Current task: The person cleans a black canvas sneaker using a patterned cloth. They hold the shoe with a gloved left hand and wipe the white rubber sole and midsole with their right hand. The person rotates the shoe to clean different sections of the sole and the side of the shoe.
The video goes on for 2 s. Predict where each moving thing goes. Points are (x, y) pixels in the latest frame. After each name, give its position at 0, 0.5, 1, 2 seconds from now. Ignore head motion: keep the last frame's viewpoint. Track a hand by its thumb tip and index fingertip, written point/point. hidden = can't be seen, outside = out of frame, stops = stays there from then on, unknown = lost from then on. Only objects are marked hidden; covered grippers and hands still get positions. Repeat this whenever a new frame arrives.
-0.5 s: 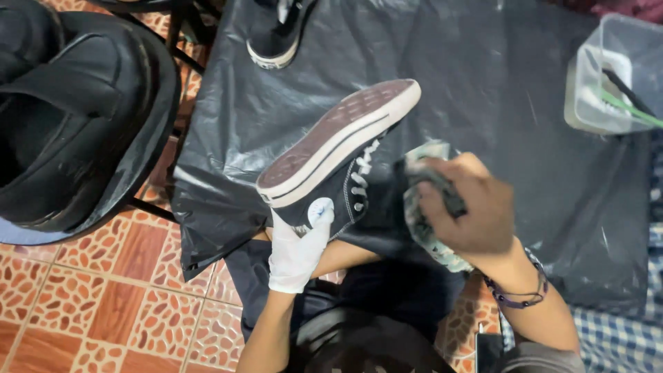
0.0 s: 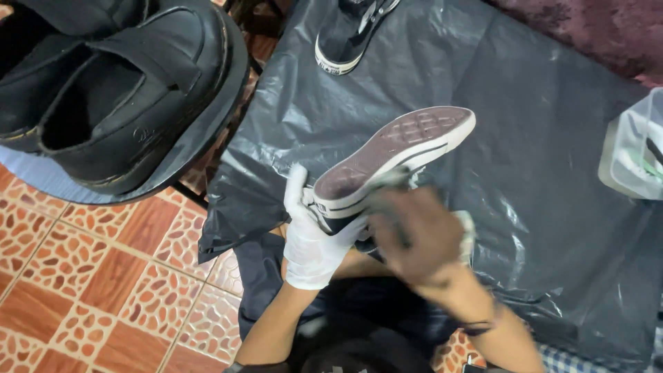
black canvas high-top sneaker: (388, 164) (370, 158) (378, 172) (388, 171)
patterned cleaning cloth: (414, 212) (412, 218) (445, 222) (441, 234)
left hand: (362, 216)/(305, 169) (338, 214)/(302, 172) (326, 219)/(319, 186) (341, 217)/(320, 193)
right hand: (375, 219)/(378, 198) (343, 191)/(349, 175) (404, 147)/(411, 143) (372, 211)/(357, 197)

